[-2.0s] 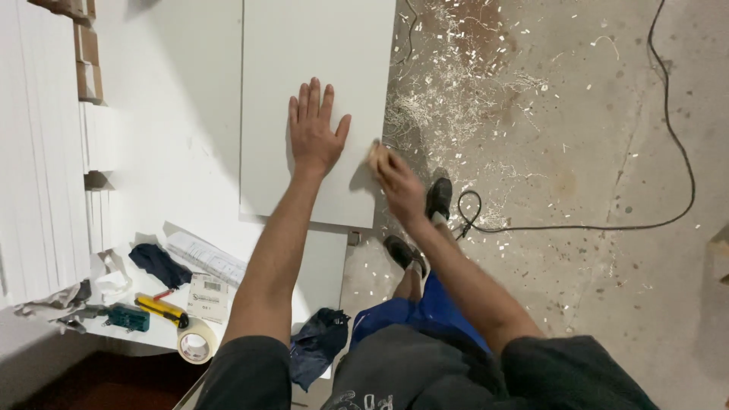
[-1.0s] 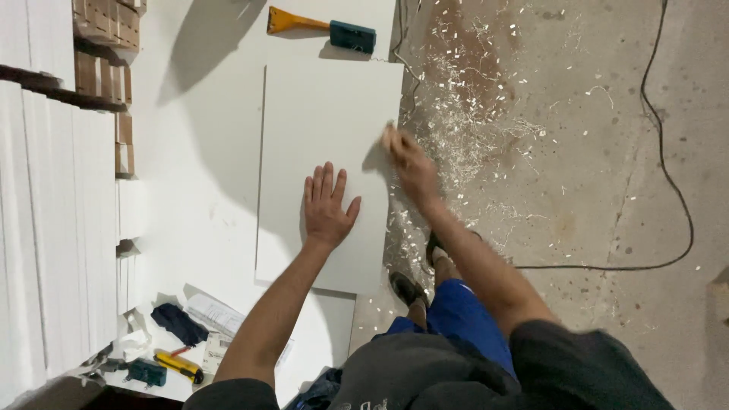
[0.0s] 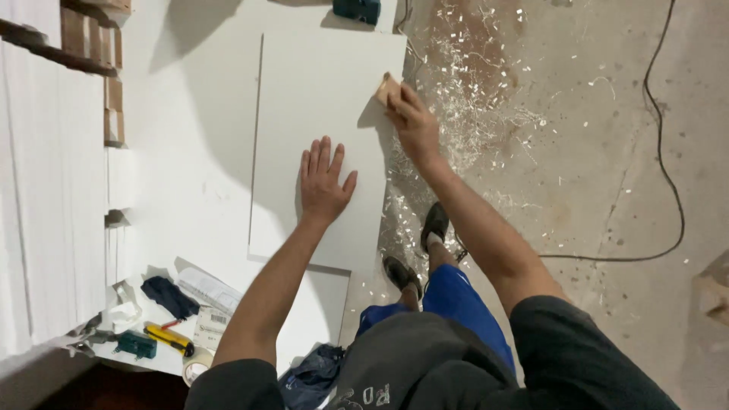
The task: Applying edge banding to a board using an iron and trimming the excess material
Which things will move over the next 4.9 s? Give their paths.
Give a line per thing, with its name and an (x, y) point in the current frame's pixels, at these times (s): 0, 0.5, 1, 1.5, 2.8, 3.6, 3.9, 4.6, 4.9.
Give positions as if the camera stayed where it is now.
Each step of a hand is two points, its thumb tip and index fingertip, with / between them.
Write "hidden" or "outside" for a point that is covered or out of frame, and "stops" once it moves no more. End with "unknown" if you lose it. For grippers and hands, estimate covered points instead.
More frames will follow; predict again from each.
wooden sanding block: (388, 91) (365, 249) (323, 282) (318, 278) (328, 282) stops
orange scraper: hidden hidden hidden hidden (358, 90) (368, 305) (364, 303) (385, 187) (395, 120)
left hand: (354, 170)/(341, 145) (350, 167)/(338, 143) (345, 166)/(335, 144) (318, 195)/(313, 168) (348, 179)/(323, 150) stops
right hand: (388, 108)/(389, 92) (370, 265)/(370, 254) (318, 299)/(310, 295) (313, 295)/(314, 291) (366, 99)/(365, 102) (368, 296)/(361, 297) (363, 289)/(358, 289) (384, 175)/(380, 179) (393, 115)/(388, 120)

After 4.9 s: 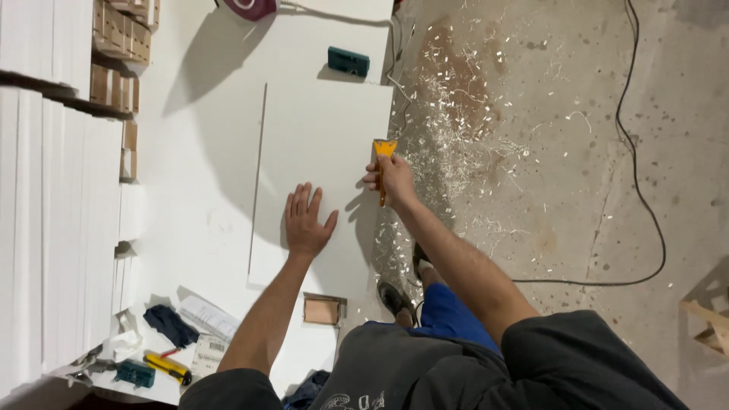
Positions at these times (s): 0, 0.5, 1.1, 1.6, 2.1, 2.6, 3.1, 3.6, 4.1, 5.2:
wooden sanding block: (322, 310) (322, 310) (322, 310) (322, 310) (316, 308) (322, 310) (373, 289) (368, 257) (360, 289) (388, 116)
orange scraper: (384, 162) (417, 82) (331, 32) hidden hidden hidden hidden hidden hidden (316, 48)
right hand: (383, 156)/(379, 160) (413, 84)/(409, 87) (338, 35)/(334, 26) (334, 329)/(327, 303) (318, 321)/(317, 312) (326, 324)/(325, 312) (370, 299)/(375, 286) (367, 268)/(367, 252) (364, 295)/(360, 287) (385, 130)/(389, 118)

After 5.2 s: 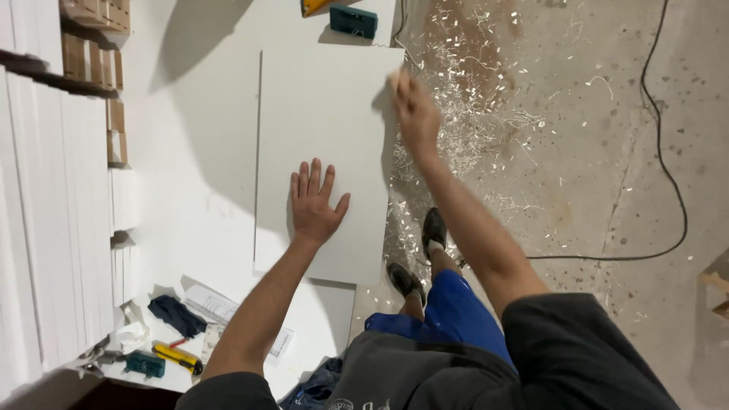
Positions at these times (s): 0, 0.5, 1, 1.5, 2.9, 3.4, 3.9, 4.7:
wooden sanding block: (398, 84) (395, 68) (378, 175) (364, 308) (332, 338) stops
right hand: (396, 101)/(399, 86) (394, 78)/(394, 59) (376, 191)/(374, 180) (362, 320)/(359, 315) (422, 21)/(420, 16) (369, 140)/(379, 145) (367, 307)/(368, 297) (381, 216)/(381, 217)

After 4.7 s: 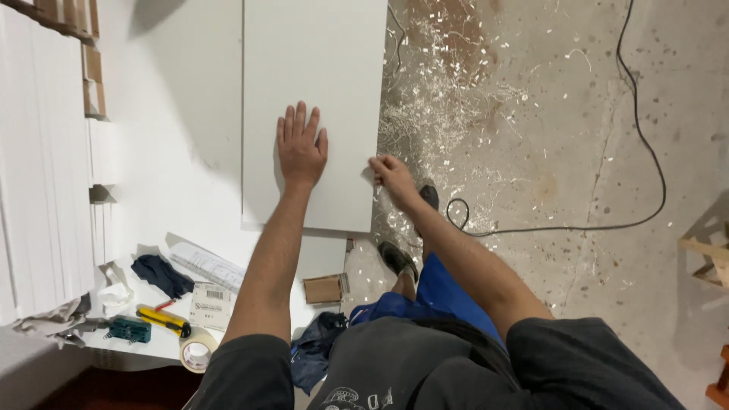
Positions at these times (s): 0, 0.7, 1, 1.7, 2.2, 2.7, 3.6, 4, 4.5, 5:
white rectangular board: (311, 112) (311, 112) (311, 112) (311, 112) (311, 112) (311, 112) (345, 22) (340, 90) (323, 147) (313, 134)
left hand: (324, 129)/(317, 109) (324, 130)/(319, 108) (323, 129)/(318, 109) (349, 118)/(340, 101) (492, 131)/(484, 122) (304, 130)/(271, 113) (80, 34)/outside (248, 120)/(218, 69) (273, 151)/(251, 136) (275, 128)/(248, 115)
right hand: (369, 161)/(370, 165) outside/(384, 7) outside (496, 62)/(437, 57) (492, 120)/(474, 96) (395, 138)/(400, 138) outside (479, 22)/(461, 46) (379, 121)/(385, 121) (369, 111)/(372, 112)

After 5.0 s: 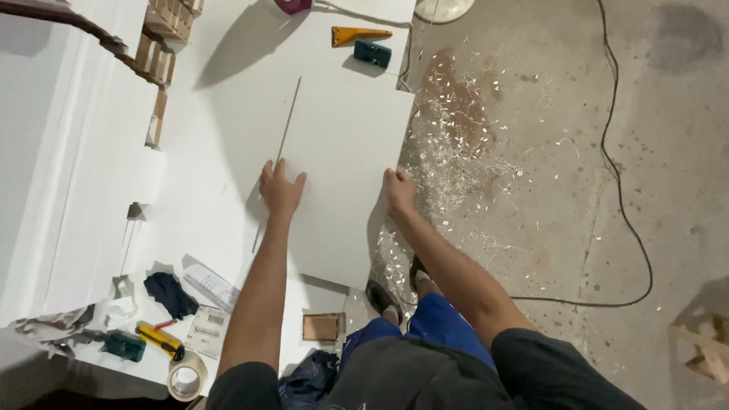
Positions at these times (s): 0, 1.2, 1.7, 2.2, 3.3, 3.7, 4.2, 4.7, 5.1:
teal edge trimmer: (372, 54) (481, 66) (392, 284) (380, 291) (414, 118) (446, 52) (366, 57) stops
left hand: (305, 174)/(283, 160) (317, 170)/(288, 160) (320, 170)/(291, 161) (319, 170)/(290, 161) (326, 176)/(295, 161) stops
right hand: (386, 169)/(388, 170) (477, 72)/(484, 60) (395, 280)/(398, 268) (379, 287)/(389, 272) (411, 110)/(415, 106) (445, 40)/(450, 39) (361, 57)/(361, 51) (333, 247)/(330, 242) (323, 348)/(315, 318)

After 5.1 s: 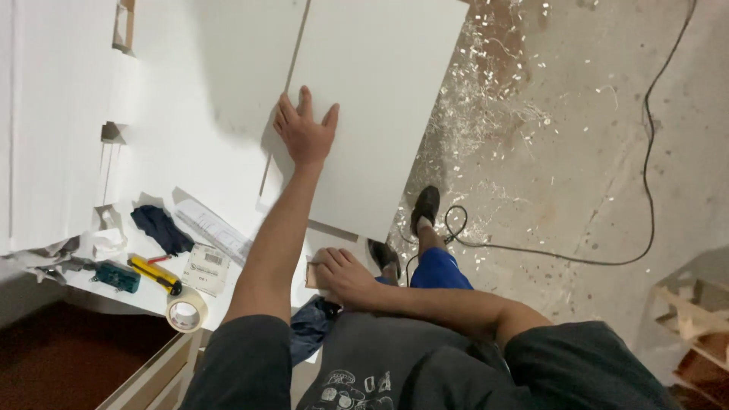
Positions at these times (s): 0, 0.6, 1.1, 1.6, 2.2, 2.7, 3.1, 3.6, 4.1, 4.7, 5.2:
wooden sanding block: (320, 274) (419, 234) (388, 231) (385, 231) (418, 136) (450, 52) (466, 8) (450, 40) (459, 1) (402, 182) (388, 220)
right hand: (326, 298)/(320, 268) (433, 240)/(423, 212) (388, 248)/(393, 235) (392, 237)/(393, 221) (414, 160)/(415, 147) (439, 81)/(441, 64) (452, 35)/(453, 21) (452, 44)/(453, 25) (458, 20)/(456, 9) (403, 199)/(405, 187) (392, 235)/(390, 223)

